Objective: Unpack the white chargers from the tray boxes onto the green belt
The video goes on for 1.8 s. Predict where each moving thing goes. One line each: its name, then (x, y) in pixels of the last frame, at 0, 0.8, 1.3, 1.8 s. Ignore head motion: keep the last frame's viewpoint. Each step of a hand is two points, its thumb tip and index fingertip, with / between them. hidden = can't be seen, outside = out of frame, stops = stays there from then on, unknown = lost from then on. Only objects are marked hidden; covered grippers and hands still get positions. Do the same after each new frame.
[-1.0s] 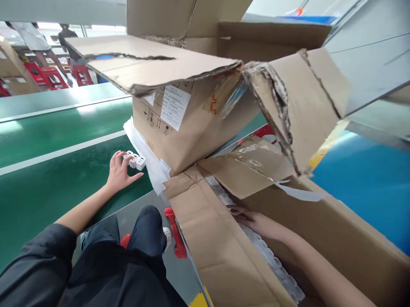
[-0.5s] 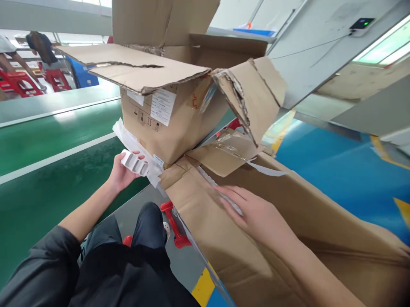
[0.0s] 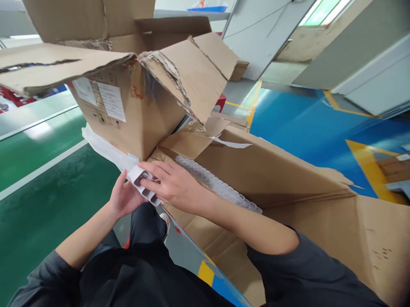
small bunch of white chargers: (145, 185) (212, 176) (188, 172) hidden
left hand: (128, 168)/(150, 172) (128, 179)/(127, 164) (126, 179)/(122, 168) (128, 180)/(124, 170)
right hand: (149, 185)/(140, 180) (215, 181)/(204, 174) (193, 177)/(184, 170) (193, 174)/(188, 167)

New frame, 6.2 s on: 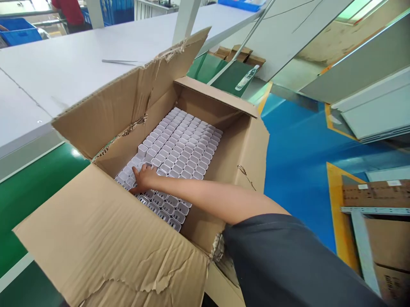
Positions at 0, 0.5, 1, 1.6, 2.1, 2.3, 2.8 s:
row of white chargers: (138, 164) (137, 165) outside outside (39, 303) (31, 297) outside
right hand: (130, 195)/(134, 166) (138, 178)/(142, 149) outside (37, 303)/outside (32, 305)/(35, 303) (38, 289)/(43, 282) outside/(31, 295)

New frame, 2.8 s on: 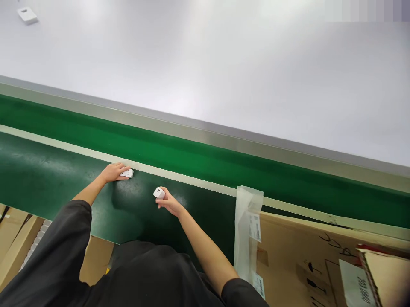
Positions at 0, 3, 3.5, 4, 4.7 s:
row of white chargers: hidden outside (323, 287) (242, 294) (155, 208)
right hand: (156, 200)/(157, 190) outside unknown

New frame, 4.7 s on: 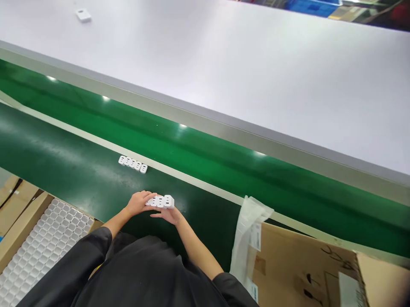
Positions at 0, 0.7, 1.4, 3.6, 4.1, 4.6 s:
row of white chargers: (160, 201) (151, 193) (151, 196) hidden (131, 172) (131, 172)
row of white chargers: hidden hidden hidden outside (322, 301) (231, 305)
left hand: (156, 208)/(156, 195) (132, 179)/(135, 170) (153, 202)/(153, 190) unknown
right hand: (164, 202)/(155, 198) (162, 203)/(159, 197) (149, 195)/(146, 193) outside unknown

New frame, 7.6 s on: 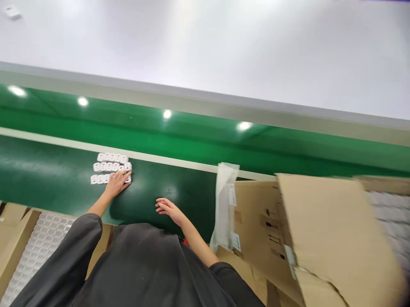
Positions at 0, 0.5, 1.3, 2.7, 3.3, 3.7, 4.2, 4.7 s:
row of white chargers: hidden hidden (366, 193) (230, 258) (133, 195) (129, 198) (125, 193) (123, 195)
left hand: (128, 183)/(129, 174) (175, 198)/(178, 190) (193, 201)/(197, 196) (193, 221)/(196, 208) (141, 202)/(140, 190) (135, 204)/(134, 193) (110, 191)/(111, 183) (128, 207)/(129, 190)
right hand: (158, 204)/(156, 202) outside (320, 185)/(373, 179) unknown

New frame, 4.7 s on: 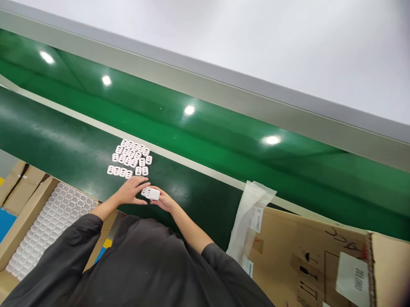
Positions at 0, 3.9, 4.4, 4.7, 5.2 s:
row of white chargers: (151, 194) (129, 173) stops
row of white chargers: hidden (234, 259) (177, 197) (159, 195) (149, 198)
left hand: (145, 201)/(148, 183) (217, 265)/(230, 244) (171, 202)/(171, 189) (155, 204)/(154, 191) (141, 203)/(141, 192)
right hand: (152, 195)/(150, 188) (233, 251)/(223, 236) (185, 198)/(166, 192) (163, 195)/(153, 194) (156, 200)/(152, 192)

